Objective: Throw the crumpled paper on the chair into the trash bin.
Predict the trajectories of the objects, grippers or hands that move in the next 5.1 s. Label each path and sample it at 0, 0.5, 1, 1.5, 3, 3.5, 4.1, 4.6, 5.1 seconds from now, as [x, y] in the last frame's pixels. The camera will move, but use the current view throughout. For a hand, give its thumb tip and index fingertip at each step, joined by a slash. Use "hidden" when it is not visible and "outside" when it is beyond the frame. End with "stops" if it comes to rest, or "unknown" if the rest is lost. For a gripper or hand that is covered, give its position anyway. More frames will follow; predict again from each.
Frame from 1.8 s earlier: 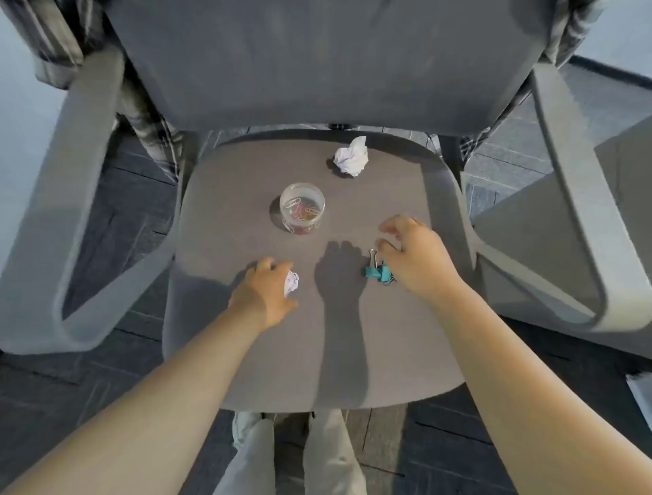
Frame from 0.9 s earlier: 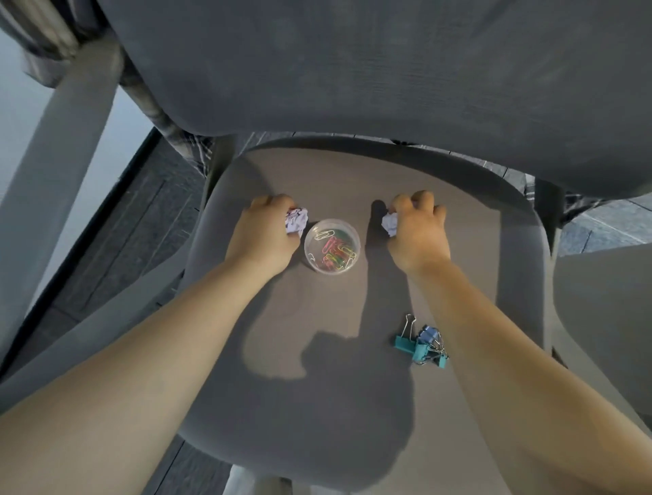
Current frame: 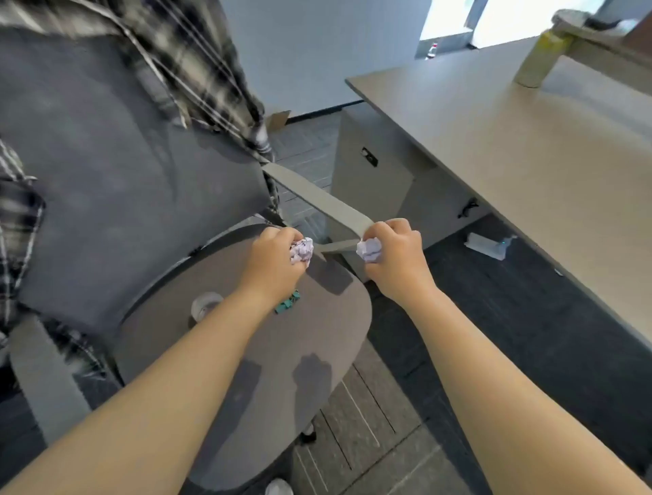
crumpled paper ball: [301, 250] outside outside outside hidden hidden hidden hidden hidden
crumpled paper ball: [370, 249] outside outside outside hidden hidden hidden hidden hidden
left hand: [301, 256]/[301, 237] outside outside outside outside outside outside outside outside
right hand: [370, 255]/[365, 235] outside outside outside outside outside outside outside outside

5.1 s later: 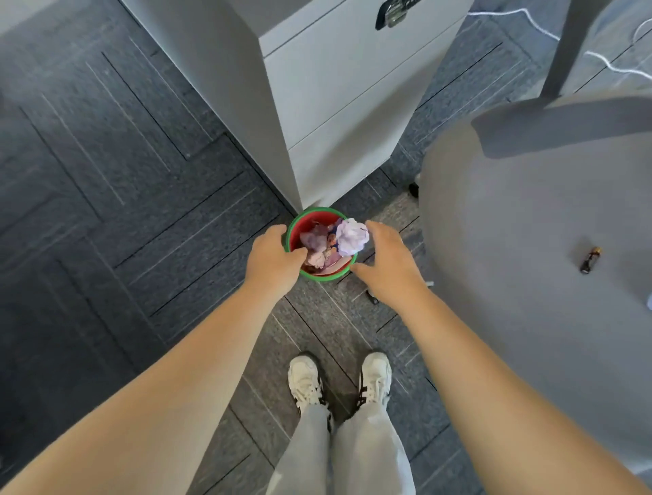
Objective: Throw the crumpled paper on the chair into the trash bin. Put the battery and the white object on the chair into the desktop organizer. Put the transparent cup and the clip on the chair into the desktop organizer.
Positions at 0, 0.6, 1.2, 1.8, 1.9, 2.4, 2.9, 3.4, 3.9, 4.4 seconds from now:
black and gold battery: [591, 260] [591, 260] [583, 254] [622, 122] [633, 50] hidden hidden hidden hidden hidden
left hand: [301, 244]/[289, 228] [526, 232]/[516, 212] [591, 260]/[567, 244] [624, 123]/[619, 128] [631, 53]/[624, 59] unknown
right hand: [355, 260]/[363, 221] [612, 294]/[611, 264] [642, 290]/outside outside outside unknown

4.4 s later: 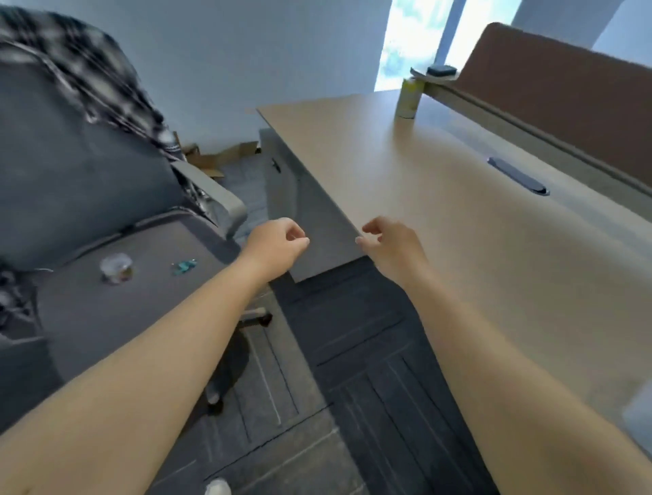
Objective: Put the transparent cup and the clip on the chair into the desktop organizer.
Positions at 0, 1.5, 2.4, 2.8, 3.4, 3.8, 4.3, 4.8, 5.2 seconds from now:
transparent cup of paper clips: [116, 268] [118, 265] [119, 219] [161, 175] [392, 302] outside outside outside outside
bunch of teal binder clips: [184, 266] [173, 279] [156, 215] [205, 189] [480, 364] outside outside outside outside
left hand: [307, 233]/[305, 232] [133, 272]/[118, 258] [132, 229]/[121, 208] [175, 192]/[176, 163] [407, 321]/[428, 263] outside outside outside outside
right hand: [358, 233]/[364, 223] [172, 298]/[176, 285] [160, 220]/[163, 218] [214, 196]/[221, 195] [474, 360]/[483, 356] outside outside outside outside

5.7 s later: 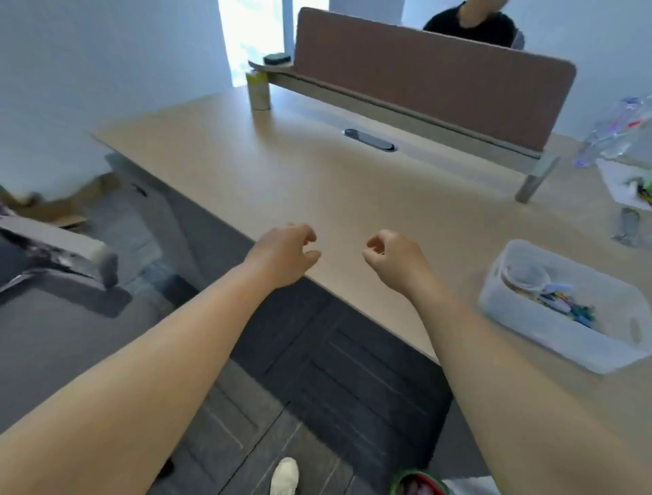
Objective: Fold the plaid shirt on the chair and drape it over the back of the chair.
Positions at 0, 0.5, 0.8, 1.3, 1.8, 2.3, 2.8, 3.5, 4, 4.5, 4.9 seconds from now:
gray office chair with plaid shirt: [56, 327] [56, 327] [56, 327] [56, 327] outside outside outside outside outside outside outside
left hand: [321, 244]/[316, 228] outside outside outside outside outside unknown
right hand: [365, 246]/[366, 242] outside outside outside outside outside unknown

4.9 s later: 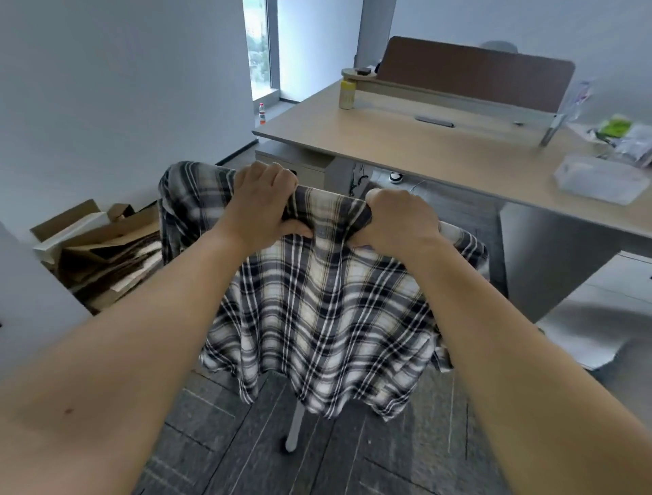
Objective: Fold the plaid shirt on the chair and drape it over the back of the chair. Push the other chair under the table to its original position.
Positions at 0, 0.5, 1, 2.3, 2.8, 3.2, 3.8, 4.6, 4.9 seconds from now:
gray office chair with plaid shirt: [321, 296] [406, 302] [445, 278] [464, 197] [462, 198] [553, 252] stops
left hand: [310, 238]/[279, 195] [394, 229]/[387, 185] [450, 210]/[438, 169] [479, 134]/[470, 111] [500, 137]/[501, 104] [607, 189]/[598, 188] outside outside outside
right hand: [347, 236]/[370, 220] [483, 248]/[501, 222] [530, 228]/[551, 202] [534, 141]/[537, 126] [538, 146]/[553, 115] outside outside unknown

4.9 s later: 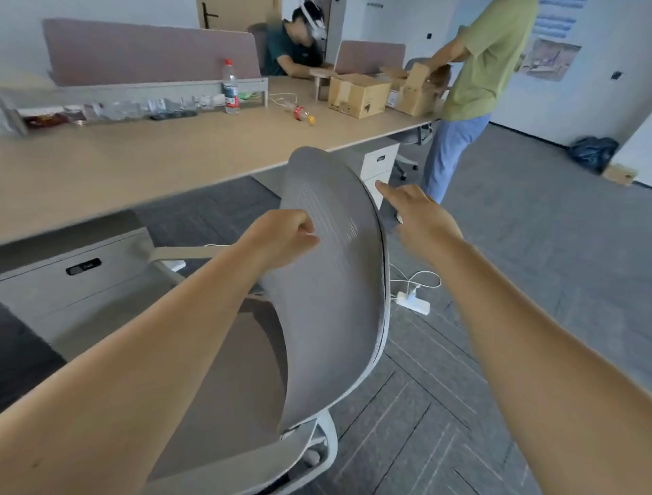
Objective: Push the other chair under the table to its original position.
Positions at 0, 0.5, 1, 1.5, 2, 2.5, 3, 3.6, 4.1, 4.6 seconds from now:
gray mesh office chair: [295, 327] [266, 334] [238, 345] [224, 355] [255, 351] [316, 329] [329, 318] [320, 278] [297, 243] [270, 220]
left hand: [313, 235]/[310, 233] [356, 219]/[331, 240] [384, 287]/[340, 265] [367, 307]/[318, 324] [392, 327]/[345, 332] [454, 309]/[411, 290] [441, 285]/[407, 256] [401, 218]/[372, 194] [367, 165]/[344, 151] [319, 137]/[301, 126]
right hand: [412, 222]/[377, 177] [372, 216]/[354, 211] [386, 263]/[365, 211] [378, 274]/[366, 238] [418, 290]/[424, 254] [494, 287]/[509, 260] [485, 274]/[483, 238] [436, 215]/[436, 188] [389, 161]/[388, 143] [340, 134]/[339, 119]

